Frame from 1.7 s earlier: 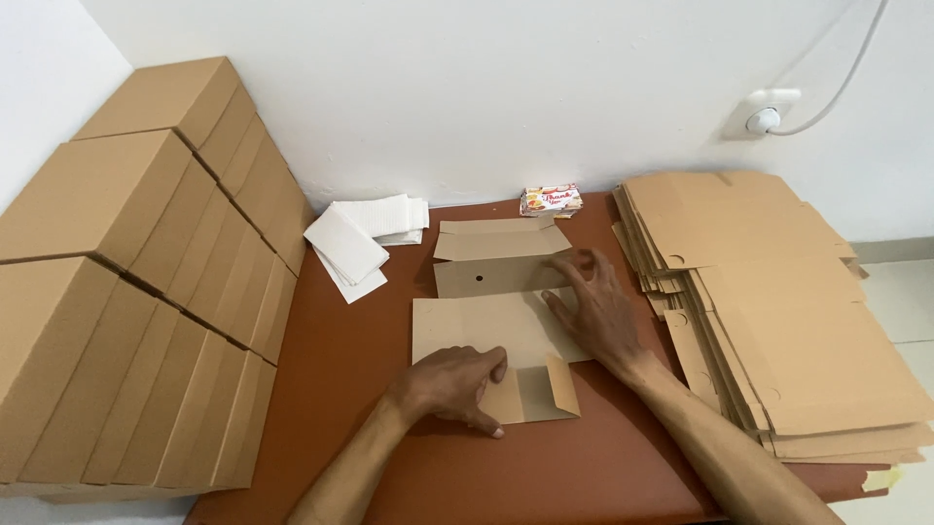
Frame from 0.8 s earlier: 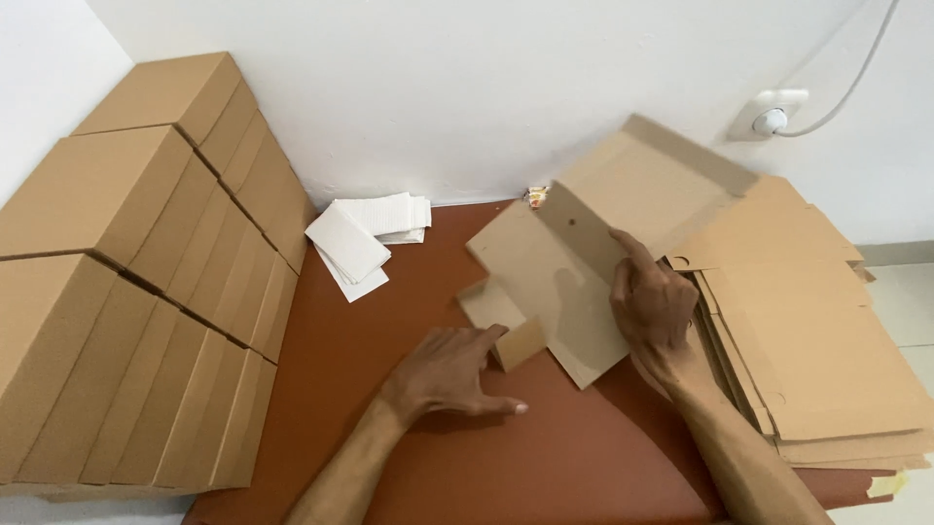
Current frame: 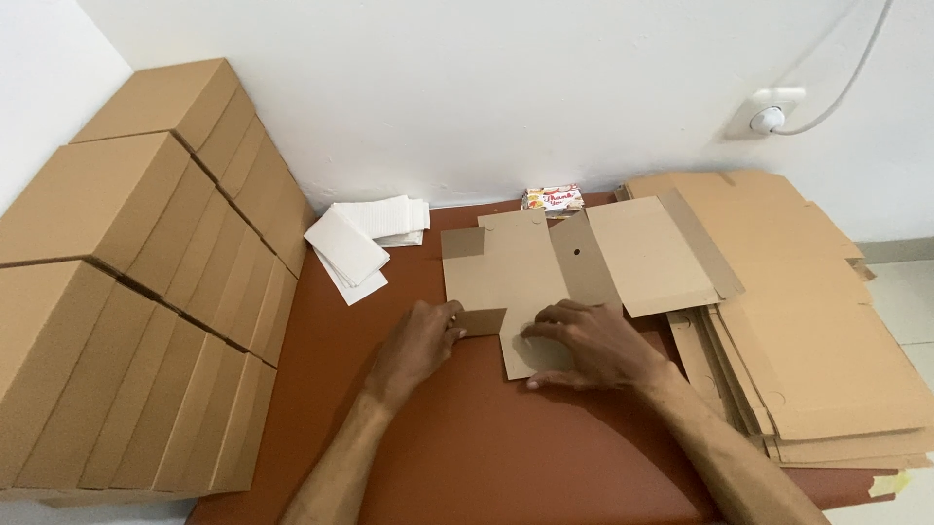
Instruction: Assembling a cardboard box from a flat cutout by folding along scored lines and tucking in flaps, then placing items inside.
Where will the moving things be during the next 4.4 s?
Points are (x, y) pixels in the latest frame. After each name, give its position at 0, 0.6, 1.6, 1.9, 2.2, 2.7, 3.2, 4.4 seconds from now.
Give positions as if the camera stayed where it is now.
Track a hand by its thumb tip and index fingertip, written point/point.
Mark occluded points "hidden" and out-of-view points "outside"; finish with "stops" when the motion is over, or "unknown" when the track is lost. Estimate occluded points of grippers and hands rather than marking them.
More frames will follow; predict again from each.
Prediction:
left hand: (451, 338)/(457, 337) (488, 323)/(509, 298) (493, 323)/(506, 318) (511, 338)/(519, 320) (496, 347)/(518, 318) (494, 351)/(520, 315) (498, 357)/(520, 316) (507, 344)/(519, 323)
right hand: (522, 386)/(526, 336) (529, 320)/(528, 319) (516, 325)/(517, 325) (518, 320)/(522, 325) (509, 328)/(513, 330) (508, 328)/(511, 327) (514, 329)/(518, 328) (520, 319)/(520, 320)

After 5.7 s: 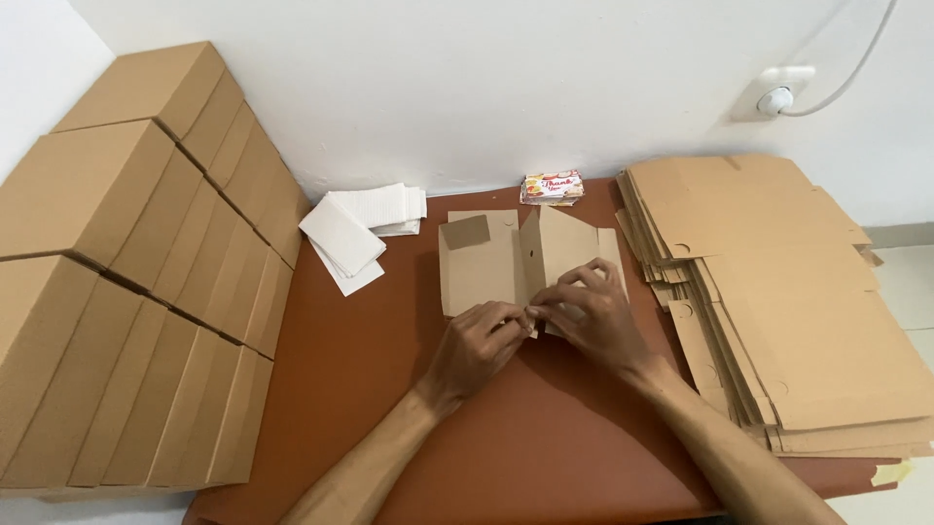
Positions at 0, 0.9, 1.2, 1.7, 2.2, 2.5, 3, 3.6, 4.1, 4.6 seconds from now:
brown cardboard box cutout: (528, 268) (527, 271) (524, 268) (520, 267) (524, 269) (526, 269) (527, 268) (527, 268) (520, 275) (504, 289)
left hand: (528, 326)/(520, 337) (521, 311)/(507, 336) (513, 313)/(504, 321) (513, 332)/(513, 311) (513, 326)/(513, 316) (511, 326)/(515, 312) (514, 329)/(514, 318) (511, 329)/(516, 307) (479, 321)/(506, 322) (497, 340)/(493, 311)
right hand: (535, 305)/(536, 302) (536, 314)/(533, 322) (531, 328)/(523, 313) (529, 323)/(517, 314) (532, 318)/(513, 317) (530, 313)/(508, 312) (535, 319)/(513, 306) (526, 317)/(508, 312) (521, 323)/(506, 319) (504, 349)/(501, 349)

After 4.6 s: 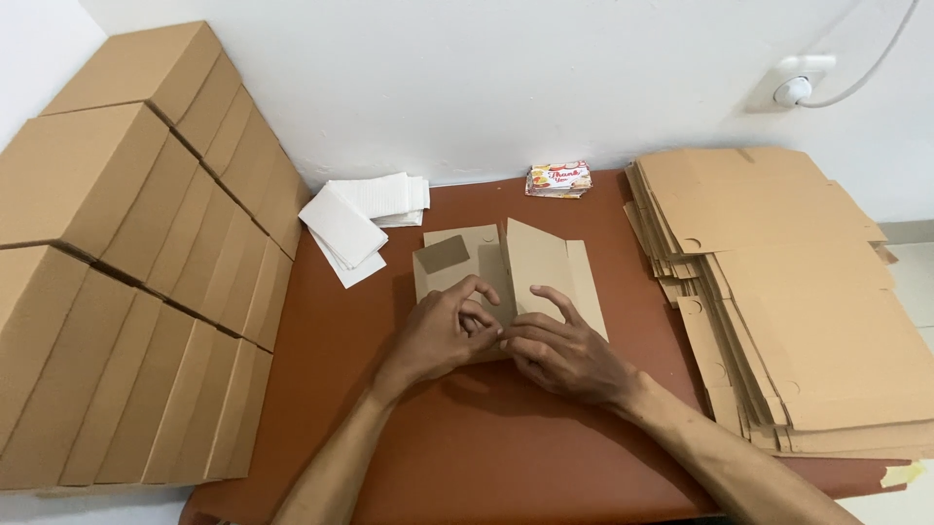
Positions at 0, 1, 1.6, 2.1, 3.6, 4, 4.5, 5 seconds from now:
brown cardboard box cutout: (509, 283) (501, 283) (513, 291) (485, 308) (483, 259) stops
left hand: (502, 335)/(498, 305) (446, 265)/(453, 261) (440, 266)/(440, 299) (488, 385)/(505, 369) (535, 325)/(516, 337) (534, 323)/(512, 336) (530, 318)/(524, 321) (533, 318)/(521, 328)
right hand: (509, 345)/(507, 345) (541, 328)/(520, 316) (555, 308)/(558, 321) (563, 312)/(539, 272) (552, 303)/(536, 298) (549, 307)/(527, 305) (551, 304)/(532, 298) (540, 318)/(536, 302)

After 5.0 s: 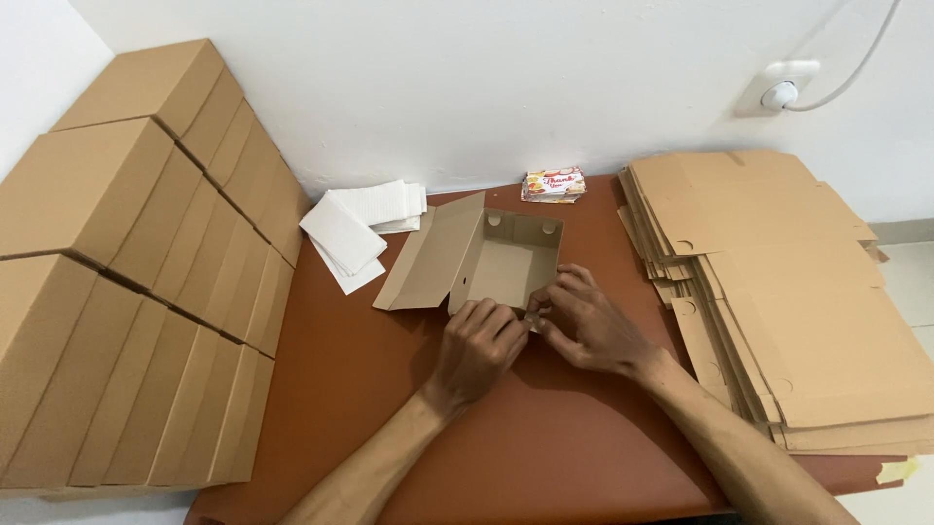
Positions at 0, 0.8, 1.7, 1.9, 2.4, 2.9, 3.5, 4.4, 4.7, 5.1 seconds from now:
brown cardboard box cutout: (479, 264) (481, 261) (489, 255) (488, 259) (502, 261) stops
left hand: (530, 321)/(519, 331) (518, 315)/(510, 287) (483, 291)/(472, 292) (490, 300)/(486, 261) (506, 306)/(518, 302) (507, 306)/(518, 298) (509, 310)/(521, 303) (514, 323)/(525, 297) (510, 317)/(526, 297) (508, 311)/(521, 297)
right hand: (537, 322)/(533, 306) (543, 313)/(541, 302) (562, 281)/(559, 286) (545, 293)/(543, 297) (526, 315)/(530, 316) (521, 316)/(532, 318) (524, 312)/(538, 321) (527, 303)/(537, 311) (529, 301)/(533, 308) (526, 302)/(528, 299)

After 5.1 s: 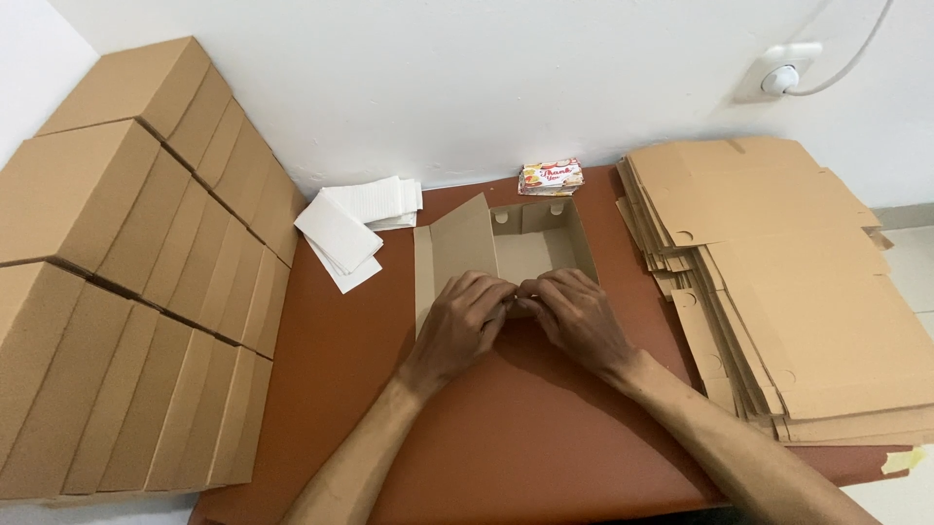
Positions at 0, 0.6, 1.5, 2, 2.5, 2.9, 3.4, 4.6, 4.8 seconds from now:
brown cardboard box cutout: (501, 254) (494, 258) (490, 325) (499, 281) (476, 271) (466, 255) (465, 259) (457, 258) (457, 258)
left hand: (505, 306)/(518, 291) (449, 293)/(479, 290) (472, 323)/(476, 290) (464, 346)/(478, 334) (514, 343)/(522, 341) (511, 303)/(518, 301) (522, 317)/(520, 321) (517, 307)/(522, 312) (519, 309)/(522, 301)
right hand: (523, 296)/(525, 294) (545, 294)/(550, 309) (567, 260)/(569, 264) (559, 255)/(557, 275) (542, 292)/(533, 300) (554, 291)/(546, 295) (541, 294)/(536, 290) (530, 308)/(531, 294) (534, 308)/(533, 297)

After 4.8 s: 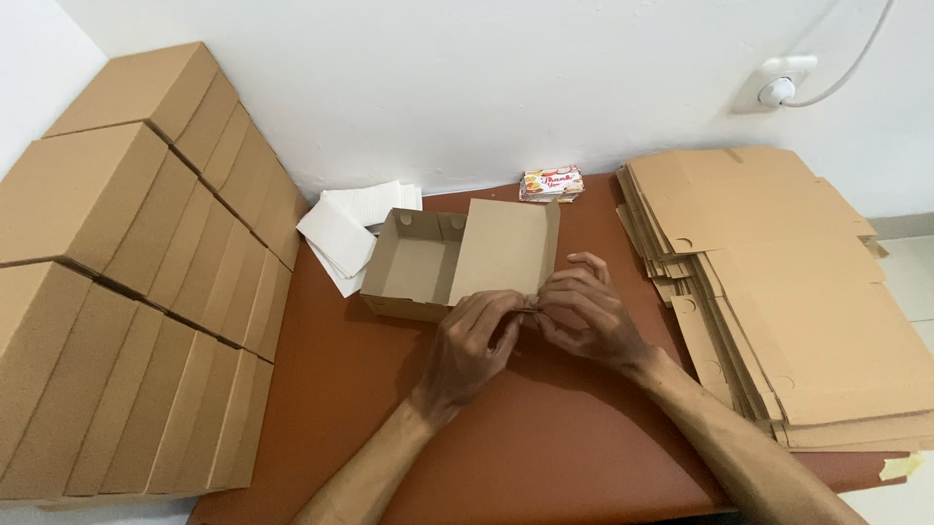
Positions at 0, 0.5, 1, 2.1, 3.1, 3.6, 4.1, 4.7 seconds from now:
brown cardboard box cutout: (460, 262) (468, 270) (510, 276) (556, 267) (564, 268) (561, 268) (564, 266) (562, 260)
left hand: (521, 313)/(523, 306) (516, 313)/(527, 299) (418, 293)/(449, 297) (495, 319)/(496, 314) (497, 321)/(501, 324) (498, 324)/(501, 327) (494, 323)/(507, 322) (504, 332)/(511, 314)
right hand: (535, 314)/(535, 302) (535, 326)/(549, 275) (586, 292)/(581, 255) (515, 317)/(521, 322) (513, 328)/(527, 344) (515, 328)/(528, 347) (514, 323)/(524, 341) (512, 319)/(510, 304)

